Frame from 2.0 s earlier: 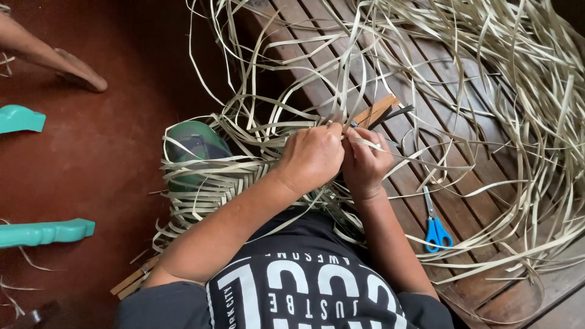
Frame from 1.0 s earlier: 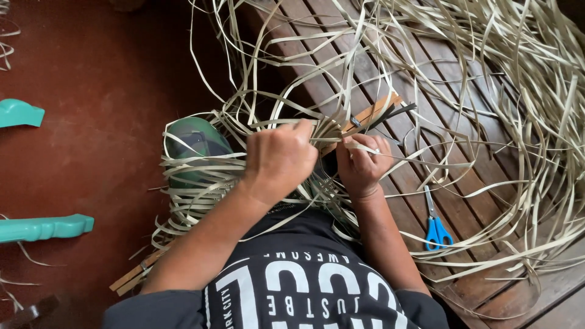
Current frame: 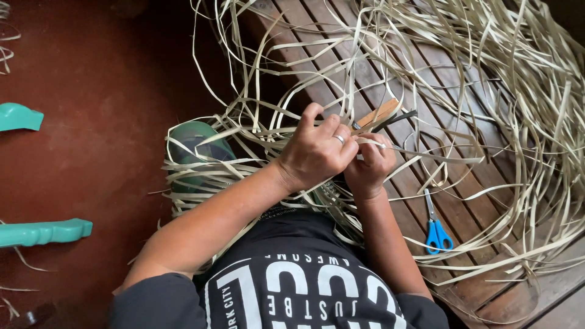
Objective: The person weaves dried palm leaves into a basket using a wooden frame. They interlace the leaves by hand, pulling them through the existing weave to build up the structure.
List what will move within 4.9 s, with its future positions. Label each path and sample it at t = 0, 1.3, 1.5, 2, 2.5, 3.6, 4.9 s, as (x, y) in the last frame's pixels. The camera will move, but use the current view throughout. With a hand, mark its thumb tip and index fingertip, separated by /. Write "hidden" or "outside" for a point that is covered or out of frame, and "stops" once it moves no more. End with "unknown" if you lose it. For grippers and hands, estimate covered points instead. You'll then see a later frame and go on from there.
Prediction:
left hand: (352, 131)/(346, 140) (358, 184)/(356, 184) (370, 138)/(387, 138) (369, 107)/(364, 92) unknown
right hand: (350, 134)/(357, 153) (355, 135)/(350, 135) (358, 136)/(353, 131) (358, 131)/(355, 139) (348, 132)/(349, 130) (345, 133)/(346, 129) (345, 130)/(343, 129)

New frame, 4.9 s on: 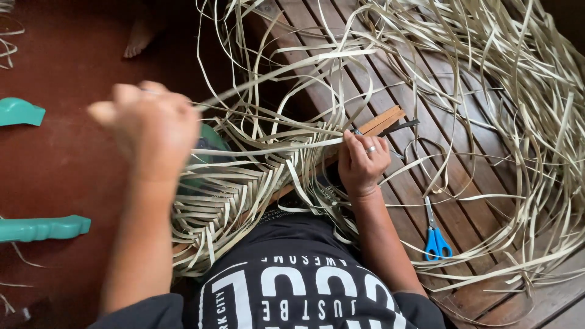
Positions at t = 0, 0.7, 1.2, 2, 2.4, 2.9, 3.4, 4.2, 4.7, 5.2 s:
palm leaf weave on wooden frame: (256, 190) (266, 186) (264, 186) (264, 184) (276, 178) (282, 174) (282, 177) (280, 172) stops
left hand: (184, 108)/(184, 112) (352, 134)/(326, 133) (363, 146)/(344, 147) (361, 144)/(352, 148) (415, 154)/(461, 105) (460, 157)/(491, 139) (372, 9)/(358, 10) (352, 137)/(347, 132) (348, 139)/(330, 137) (341, 144)/(335, 138)
right hand: (347, 134)/(344, 133) (352, 119)/(354, 129) (359, 108)/(363, 111) (377, 122)/(403, 78) (512, 128)/(504, 148) (583, 182)/(560, 190) (542, 166)/(556, 166) (355, 116)/(358, 115) (342, 175)/(347, 170) (557, 177)/(575, 165)

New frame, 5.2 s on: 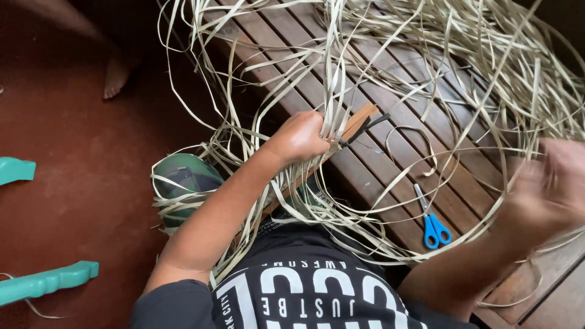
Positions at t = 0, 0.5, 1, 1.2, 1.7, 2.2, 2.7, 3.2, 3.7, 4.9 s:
palm leaf weave on wooden frame: (263, 194) (272, 190) (274, 189) (276, 191) (274, 195) (282, 197) (283, 191) (288, 184) (278, 190) (278, 195)
left hand: (321, 151)/(315, 146) (344, 161)/(328, 148) (329, 129)/(323, 137) (336, 129)/(322, 140) (327, 154)/(322, 152) (346, 131)/(354, 135) (349, 123)/(345, 133) (353, 128)/(361, 117) (366, 132)/(345, 140) (355, 140)/(343, 135)
right hand: (529, 152)/(543, 138) (336, 152)/(337, 151) (333, 140)/(334, 143) (329, 139)/(329, 144) (330, 140)/(332, 146) (337, 147)/(335, 144) (333, 151)/(333, 151) (334, 153)/(333, 144) (331, 156)/(329, 158) (331, 150)/(335, 148)

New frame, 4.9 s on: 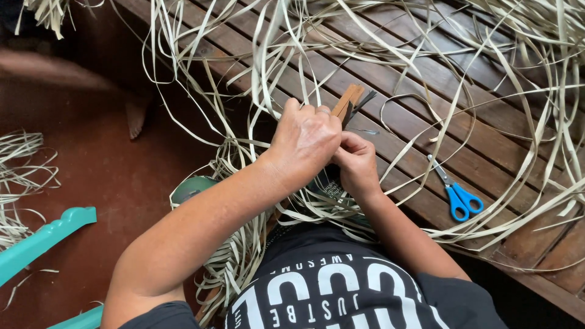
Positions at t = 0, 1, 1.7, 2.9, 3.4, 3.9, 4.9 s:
left hand: (338, 131)/(325, 128) (343, 122)/(354, 128) (331, 129)/(332, 129) (318, 122)/(322, 128) (335, 137)/(330, 145) (313, 137)/(310, 144) (330, 144)/(321, 141)
right hand: (323, 144)/(326, 141) (324, 148)/(326, 149) (330, 145)/(331, 148) (327, 139)/(329, 135) (334, 140)/(332, 136) (329, 138)/(331, 138) (330, 136)/(331, 134)

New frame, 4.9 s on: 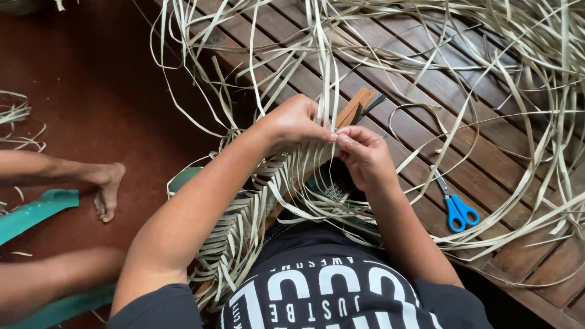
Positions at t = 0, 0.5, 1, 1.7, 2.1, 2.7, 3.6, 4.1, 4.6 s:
left hand: (341, 143)/(331, 139) (331, 135)/(325, 130) (337, 137)/(322, 132) (333, 139)/(323, 139) (332, 140)/(318, 140) (347, 151)/(337, 150) (339, 133)/(322, 134) (323, 136)/(307, 136) (311, 136)/(302, 131)
right hand: (339, 136)/(340, 134) (336, 133)/(339, 131) (344, 184)/(343, 161) (363, 168)/(362, 162) (395, 161)/(394, 142) (363, 111)/(361, 109) (340, 121)/(342, 126) (332, 125)/(331, 132) (324, 122)/(323, 128)

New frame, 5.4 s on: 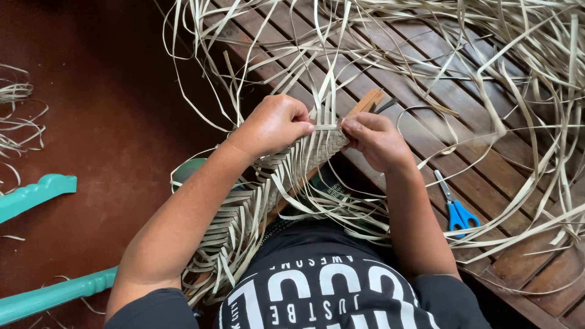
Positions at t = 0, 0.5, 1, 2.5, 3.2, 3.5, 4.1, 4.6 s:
left hand: (311, 130)/(308, 133) (322, 116)/(309, 99) (337, 124)/(338, 128) (334, 130)/(327, 127) (335, 127)/(336, 127) (335, 119)/(330, 120) (336, 131)/(324, 138) (338, 131)/(333, 133)
right hand: (345, 122)/(340, 126) (337, 139)/(341, 129) (331, 133)/(338, 125) (339, 133)/(338, 131) (338, 132)/(337, 131) stops

